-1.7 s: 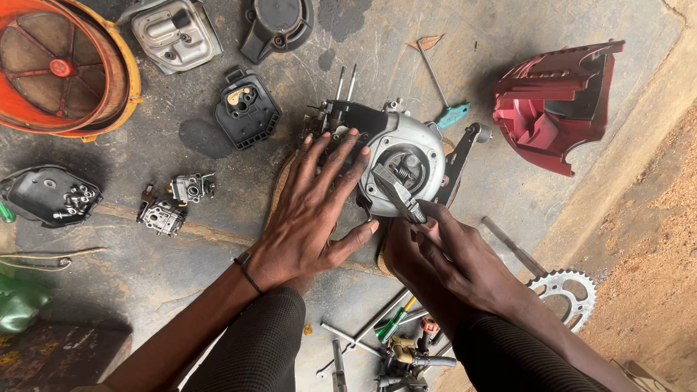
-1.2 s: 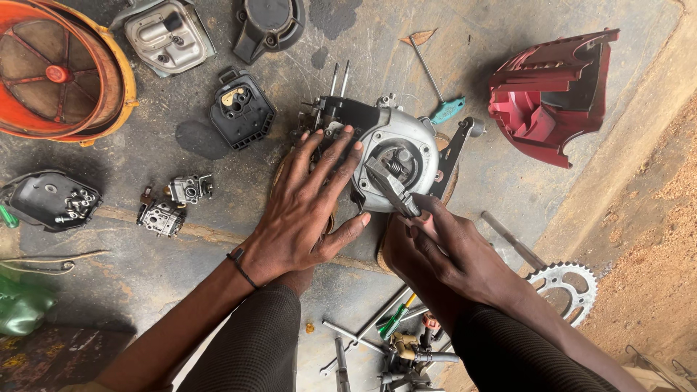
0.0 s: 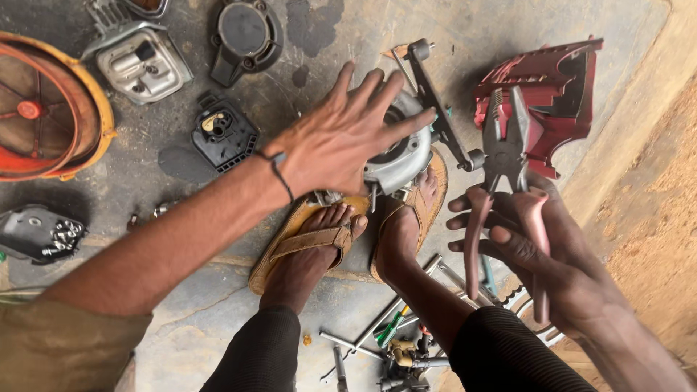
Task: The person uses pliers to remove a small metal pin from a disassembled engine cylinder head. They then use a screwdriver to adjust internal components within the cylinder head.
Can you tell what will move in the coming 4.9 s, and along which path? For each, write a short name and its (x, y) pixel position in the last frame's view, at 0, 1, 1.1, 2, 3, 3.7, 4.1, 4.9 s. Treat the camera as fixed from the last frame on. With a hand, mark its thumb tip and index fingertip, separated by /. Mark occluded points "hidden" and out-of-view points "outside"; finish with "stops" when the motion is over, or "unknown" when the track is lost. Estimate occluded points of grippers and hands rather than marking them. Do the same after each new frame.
pink-handled pliers: (505, 191) (508, 228) (511, 234) (457, 256) (442, 251) (436, 249) (433, 247) (444, 236)
small engine with silver housing: (383, 139) (393, 141) (396, 141) (390, 133) stops
small L-shaped metal pin: (374, 198) (406, 214) (406, 215) (413, 201) (416, 202) (416, 202) (414, 198) (395, 206)
left hand: (357, 206)/(427, 108) (378, 154)/(453, 126) (375, 152)/(455, 129) (383, 159)/(447, 121) (392, 167)/(452, 124) (384, 159)/(450, 122) (384, 157)/(449, 121) (378, 147)/(456, 152)
right hand: (504, 240)/(502, 205) (463, 228)/(460, 192) (417, 177)/(414, 178) (410, 193)/(394, 194) (450, 276)/(430, 244) (444, 274)/(427, 242) (427, 274)/(418, 261) (448, 263)/(449, 257)

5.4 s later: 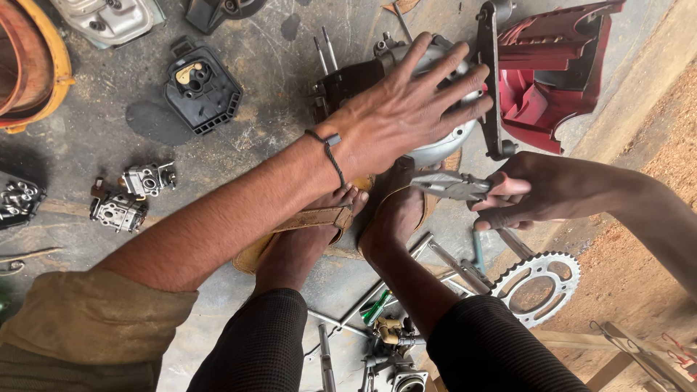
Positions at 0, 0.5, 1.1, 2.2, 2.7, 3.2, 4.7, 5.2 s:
pink-handled pliers: (479, 189) (472, 209) (479, 213) (487, 243) (464, 226) (437, 201) (334, 44) hidden
small engine with silver housing: (412, 100) (401, 90) (397, 91) (392, 92) (394, 91) (391, 98) (388, 94) (396, 101)
small L-shaped metal pin: (408, 175) (408, 159) (411, 171) (406, 174) (409, 170) hidden hidden hidden
left hand: (396, 125)/(483, 104) (404, 181)/(421, 160) (407, 168)/(411, 162) (400, 155)/(404, 165) (401, 161)/(402, 164) (404, 159)/(405, 162) (415, 168)/(384, 155) (423, 173)/(393, 167)
right hand: (488, 227)/(495, 213) (460, 231)/(457, 230) (482, 248)/(481, 177) (451, 232)/(460, 208) (452, 235)/(457, 209) (464, 232)/(445, 205) (355, 53)/(340, 23) (373, 62)/(371, 46)

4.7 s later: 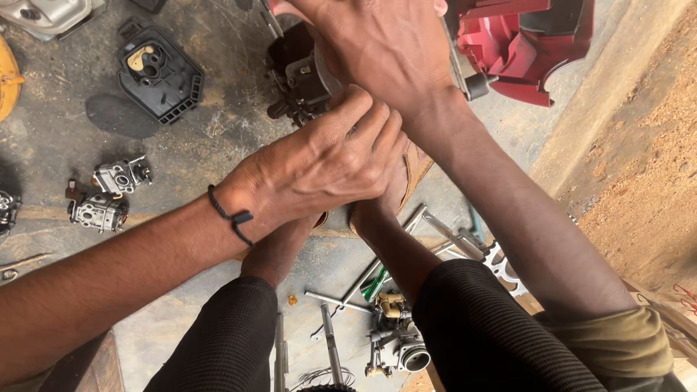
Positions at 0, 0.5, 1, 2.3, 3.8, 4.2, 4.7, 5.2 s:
pink-handled pliers: (285, 7) hidden hidden outside (463, 252) (473, 235) (461, 236) (462, 230)
small engine with silver housing: (354, 60) (363, 68) (369, 63) (350, 64) (365, 76) stops
left hand: (387, 139)/(351, 128) (398, 145)/(364, 141) (392, 137)/(382, 137) (392, 149)/(415, 142) (393, 139)/(437, 85) (399, 140)/(442, 84) (398, 140)/(443, 82) (393, 130)/(442, 70)
right hand: (311, 15)/outside (333, 24)/(328, 6) (338, 14)/outside outside (497, 275)/(486, 263) (488, 268)/(470, 262) (496, 242)/(470, 270) (455, 256)/(468, 274)

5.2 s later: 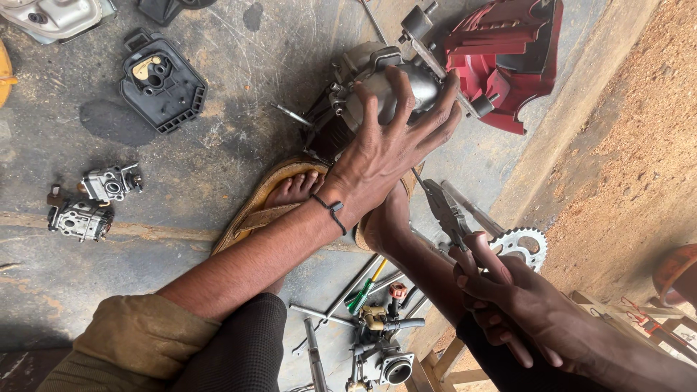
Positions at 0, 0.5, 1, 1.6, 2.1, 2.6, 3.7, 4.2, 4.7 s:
pink-handled pliers: (468, 248) (457, 254) (458, 258) (465, 259) (476, 249) (492, 250) (510, 257) (519, 262) (486, 266)
small engine with silver housing: (383, 100) (378, 100) (377, 97) (381, 98) (400, 118) (410, 128) (395, 128) (409, 133) (380, 115)
small L-shaped metal pin: (418, 180) (417, 181) (416, 181) (416, 181) (422, 174) (441, 180) hidden (455, 192) (405, 184)
left hand: (401, 151)/(456, 100) (401, 146)/(453, 100) (404, 150)/(453, 102) (400, 151)/(454, 103) (386, 144)/(454, 99) (394, 139)/(457, 108) (389, 141)/(451, 114) (396, 143)/(465, 114) (353, 114)/(454, 90)
right hand: (464, 274)/(474, 291) (489, 283)/(474, 296) (486, 274)/(462, 299) (486, 277)/(479, 286) (478, 301)/(479, 304) (496, 304)/(495, 306) (521, 275)/(535, 247) (527, 298)/(560, 277) (470, 287)/(464, 269)

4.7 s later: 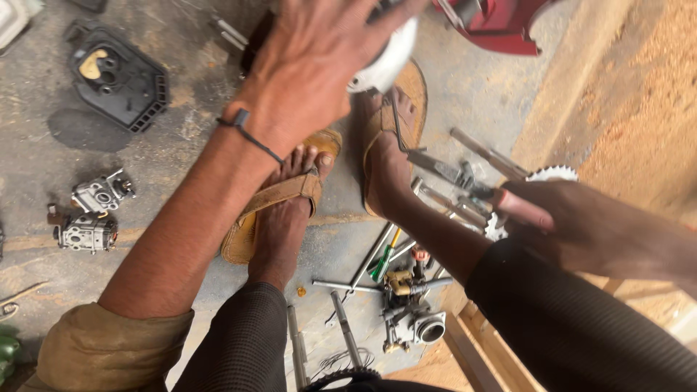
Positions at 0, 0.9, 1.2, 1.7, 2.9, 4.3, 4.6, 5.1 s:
pink-handled pliers: (492, 196) (519, 164) (521, 174) (508, 131) outside outside outside outside
small engine with silver housing: (343, 38) (289, 18) (289, 18) (289, 18) (289, 18) (279, 29) (273, 29) (269, 28)
small L-shaped metal pin: (397, 124) (344, 102) (313, 89) (339, 112) hidden hidden (303, 96) (310, 167)
left hand: (325, 51)/outside (387, 122)/(399, 76) (315, 85)/(323, 73) (337, 97)/(324, 93) (367, 90)/(360, 67) (320, 82)/(310, 99) (289, 105)/(292, 116) (299, 167)/(306, 151)
right hand: (477, 220)/(470, 204) (377, 133)/(360, 130) (378, 119)/(371, 98) (354, 115)/(355, 103) (383, 1)/outside (311, 26)/outside (322, 30)/outside (298, 21)/outside

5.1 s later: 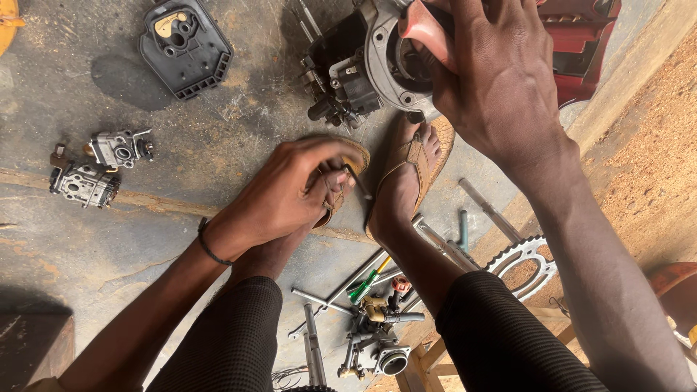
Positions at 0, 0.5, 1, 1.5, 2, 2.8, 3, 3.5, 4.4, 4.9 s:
pink-handled pliers: (427, 30) (429, 32) (427, 33) (419, 31) (418, 30) (415, 30) (414, 30) (414, 31) (481, 72) (450, 181)
small L-shaped metal pin: (358, 182) (357, 165) (404, 129) (403, 122) (400, 119) (403, 119) (398, 117) (398, 116) (404, 126) (400, 135)
left hand: (348, 179)/(359, 165) (349, 171)/(363, 152) (398, 136)/(403, 122) (400, 129)/(404, 119) (392, 130)/(394, 118) (391, 125)/(393, 113) (392, 125)/(393, 114) (391, 126)/(392, 114) (396, 138)/(401, 126) (397, 140)/(394, 134)
right hand: (411, 50)/outside (408, 50)/outside (423, 56)/outside (433, 60)/outside (424, 59)/outside (429, 62)/outside (427, 63)/outside (429, 62)/outside (456, 94)/(486, 48) (452, 209)/(460, 178)

